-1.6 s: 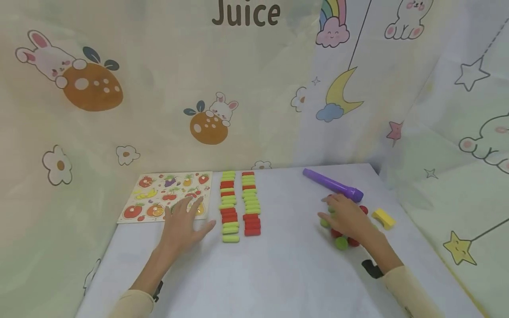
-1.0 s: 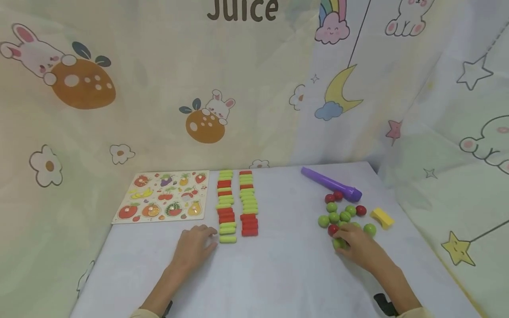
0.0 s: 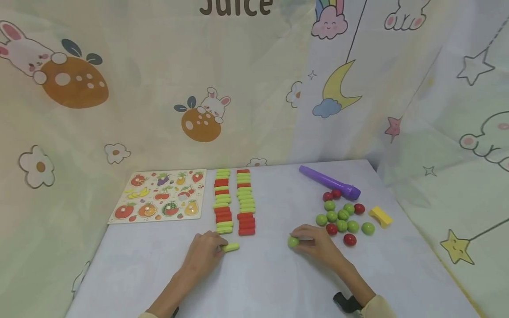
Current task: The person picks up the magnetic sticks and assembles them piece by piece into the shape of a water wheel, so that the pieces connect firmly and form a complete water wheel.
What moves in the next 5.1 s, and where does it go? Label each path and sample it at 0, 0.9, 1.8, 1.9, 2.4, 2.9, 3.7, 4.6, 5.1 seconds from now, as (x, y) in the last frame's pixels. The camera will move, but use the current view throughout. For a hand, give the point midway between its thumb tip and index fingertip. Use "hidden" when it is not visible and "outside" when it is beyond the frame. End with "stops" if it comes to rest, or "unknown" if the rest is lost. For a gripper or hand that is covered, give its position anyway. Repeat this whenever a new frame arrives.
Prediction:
green magnetic ball: (293, 241) (285, 243) (283, 244) (283, 244) (283, 244) (283, 244) (285, 245) (281, 250) (278, 249)
lime green magnetic stick: (231, 247) (271, 245) (272, 236) (272, 236) (274, 233) (275, 233) (276, 233) (287, 240) (287, 242)
lime green magnetic stick: (224, 230) (224, 230) (225, 231) (225, 231) (244, 248) (269, 246) (270, 246) (273, 238) (273, 236)
red magnetic stick: (247, 232) (247, 232) (247, 232) (247, 232) (247, 232) (247, 232) (247, 232) (250, 239) (264, 247)
left hand: (227, 251) (269, 247) (221, 234) (221, 235) (240, 250) (266, 249) (241, 233) (249, 240) (261, 245)
right hand: (295, 243) (286, 245) (285, 246) (284, 247) (285, 247) (285, 248) (287, 232) (290, 240) (291, 241)

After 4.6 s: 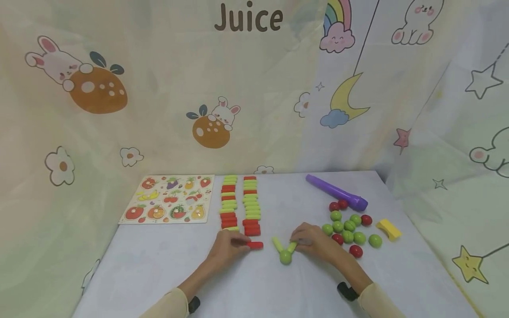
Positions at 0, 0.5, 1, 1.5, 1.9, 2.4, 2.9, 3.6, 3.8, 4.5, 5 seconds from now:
green magnetic ball: (285, 257) (282, 256) (283, 254) (281, 253) (281, 252) (282, 253) (282, 252) (283, 251) (283, 251) (282, 250) (282, 244)
lime green magnetic stick: (292, 247) (291, 249) (295, 250) (296, 253) (296, 252) (297, 253) (297, 252) (297, 255) (297, 257) (294, 259) (288, 257)
lime green magnetic stick: (278, 245) (278, 242) (282, 241) (286, 241) (286, 241) (287, 241) (287, 241) (291, 243) (291, 243) (292, 246) (297, 246)
red magnetic stick: (254, 245) (269, 253) (270, 247) (271, 243) (271, 242) (271, 242) (272, 242) (275, 239) (275, 239) (280, 236) (286, 234)
red magnetic stick: (252, 232) (252, 232) (252, 232) (253, 234) (255, 235) (256, 236) (262, 247) (268, 249) (268, 249) (269, 243) (274, 234)
red magnetic stick: (252, 227) (252, 227) (252, 227) (252, 227) (252, 227) (252, 227) (252, 227) (252, 227) (252, 227) (256, 229) (261, 240)
left hand: (253, 245) (265, 251) (249, 234) (253, 237) (253, 240) (254, 238) (258, 248) (261, 242) (250, 229) (256, 232) (259, 241)
right hand: (295, 247) (295, 249) (299, 252) (298, 256) (299, 255) (299, 256) (299, 256) (299, 257) (304, 247) (296, 248) (299, 250)

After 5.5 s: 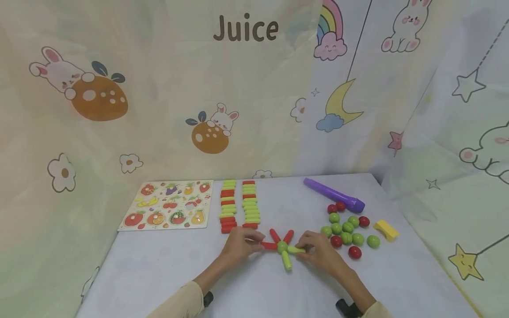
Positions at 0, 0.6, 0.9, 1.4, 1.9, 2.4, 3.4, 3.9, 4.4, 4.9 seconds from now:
lime green magnetic stick: (286, 261) (286, 263) (278, 260) (273, 259) (270, 259) (271, 259) (269, 256) hidden hidden hidden
lime green magnetic stick: (296, 250) (297, 255) (293, 259) (289, 262) (285, 263) (286, 263) (283, 259) (283, 261) stops
red magnetic stick: (288, 237) (291, 240) (294, 244) (295, 247) (294, 248) (294, 248) (292, 245) (294, 246) (294, 249) (294, 251)
red magnetic stick: (275, 236) (278, 235) (283, 234) (285, 235) (285, 236) (285, 236) (284, 236) (286, 236) stops
red magnetic stick: (269, 246) (270, 244) (271, 239) (272, 237) (270, 237) (271, 236) (270, 236) (270, 234) stops
red magnetic stick: (251, 226) (251, 227) (253, 229) (258, 242) (267, 246) (267, 248) (264, 245) hidden hidden hidden
red magnetic ball: (355, 253) (355, 253) (355, 253) (355, 253) (355, 253) (355, 253) (353, 254) (353, 254) (327, 260) (308, 254)
left hand: (265, 242) (250, 230) (253, 233) (256, 242) (266, 246) (265, 249) (266, 247) (284, 255) stops
right hand: (297, 254) (295, 242) (294, 247) (293, 250) (292, 251) (292, 251) (323, 245) (354, 258) (330, 263) (312, 257)

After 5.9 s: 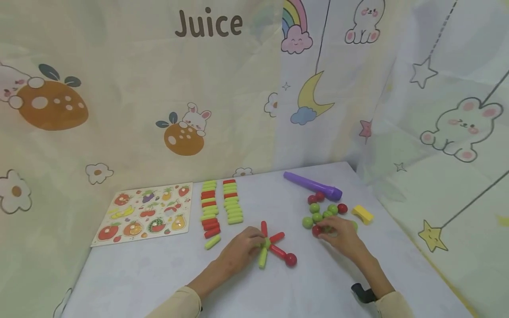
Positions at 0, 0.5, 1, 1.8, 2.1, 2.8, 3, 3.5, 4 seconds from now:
red magnetic stick: (278, 252) (276, 253) (275, 254) (274, 255) (273, 255) (263, 256) (261, 257) stops
red magnetic stick: (277, 238) (278, 239) (278, 240) (278, 241) (278, 241) (276, 251) (275, 253) stops
red magnetic stick: (264, 229) (266, 229) (266, 229) (267, 229) (267, 229) (274, 233) (275, 235) (277, 237) (277, 240)
red magnetic stick: hidden hidden hidden hidden (255, 231) (265, 227) (266, 228) stops
red magnetic ball: (291, 260) (288, 264) (286, 264) (284, 267) (284, 267) (262, 273) (259, 273) (254, 271) (253, 272)
red magnetic ball: (317, 231) (313, 235) (291, 236) (291, 239) (290, 239) (289, 258) (287, 262) (285, 265) (283, 267)
green magnetic ball: hidden hidden hidden (315, 237) (315, 237) (297, 228) (292, 228) (289, 232) (290, 238)
right hand: (321, 233) (312, 238) (294, 238) (311, 230) (315, 239) (298, 231) (293, 230) (291, 234) (293, 241)

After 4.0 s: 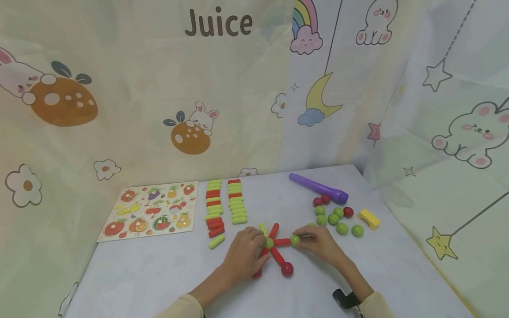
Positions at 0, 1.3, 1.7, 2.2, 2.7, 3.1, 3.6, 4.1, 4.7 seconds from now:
lime green magnetic stick: (263, 231) (277, 233) (277, 232) (279, 233) (279, 234) (282, 238) (283, 243) (283, 246) (281, 257)
lime green magnetic stick: hidden hidden hidden (266, 229) (265, 226) (270, 229) (274, 232) (274, 233) (278, 240)
red magnetic stick: (278, 256) (264, 256) (263, 255) (261, 254) hidden hidden hidden hidden (261, 234)
red magnetic stick: (282, 242) (279, 255) (278, 255) (276, 254) (276, 254) (273, 257) (269, 260) (268, 261) (260, 262)
red magnetic stick: (274, 231) (283, 241) (284, 242) (284, 246) (283, 246) (282, 250) (281, 255) (280, 257) (273, 264)
red magnetic ball: (287, 269) (258, 271) (257, 269) (254, 267) (242, 237) (246, 231) (248, 228) (249, 228) (258, 225)
green magnetic ball: (295, 240) (290, 267) (288, 268) (284, 269) (283, 269) (275, 273) (268, 276) (266, 277) (251, 275)
green magnetic ball: hidden (299, 238) (297, 241) (297, 249) (297, 249) (295, 258) (292, 267) (291, 269) (277, 280)
green magnetic ball: (321, 220) (321, 220) (321, 220) (321, 220) (321, 220) (318, 224) (300, 239) (297, 246) (295, 263)
right hand: (297, 243) (301, 240) (299, 245) (309, 239) (322, 223) (320, 226) (301, 242) (299, 248) (341, 234)

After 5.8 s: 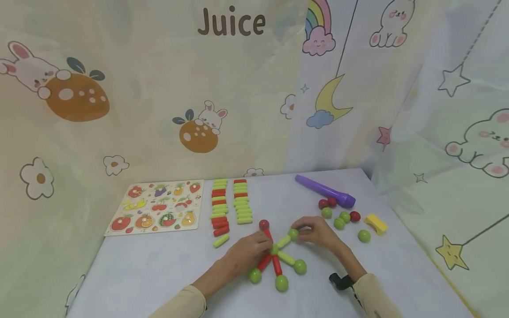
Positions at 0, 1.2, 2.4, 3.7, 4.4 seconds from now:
lime green magnetic stick: (221, 240) (220, 240) (252, 235) (255, 237) (257, 235)
left hand: (275, 254) (227, 243) (253, 238) (252, 244) (259, 239)
right hand: (297, 234) (275, 251) (270, 256) stops

